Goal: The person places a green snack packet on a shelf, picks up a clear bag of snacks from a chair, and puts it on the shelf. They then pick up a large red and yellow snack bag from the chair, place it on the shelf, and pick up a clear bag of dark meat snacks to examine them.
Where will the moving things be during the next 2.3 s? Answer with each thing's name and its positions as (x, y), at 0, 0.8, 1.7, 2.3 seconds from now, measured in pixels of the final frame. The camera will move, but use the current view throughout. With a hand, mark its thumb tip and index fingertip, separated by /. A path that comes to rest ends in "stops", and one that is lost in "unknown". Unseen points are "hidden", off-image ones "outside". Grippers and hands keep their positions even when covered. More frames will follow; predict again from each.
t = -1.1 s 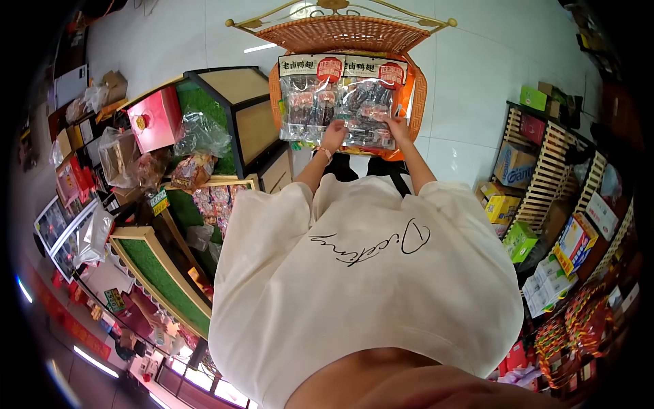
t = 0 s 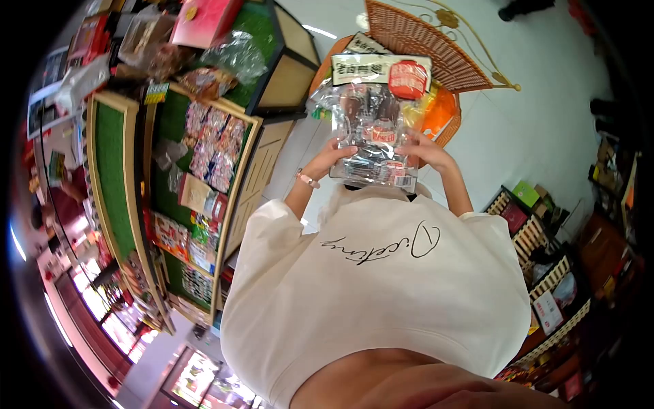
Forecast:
clear bag of braised duck wings with red label: (377, 123) (224, 319) (170, 304) (182, 325)
left hand: (356, 150)/(355, 139) (259, 324)/(251, 308) (202, 314)/(206, 304) (206, 329)/(211, 320)
right hand: (399, 150)/(398, 131) (219, 337)/(204, 324) (146, 298)/(146, 301) (160, 320)/(161, 324)

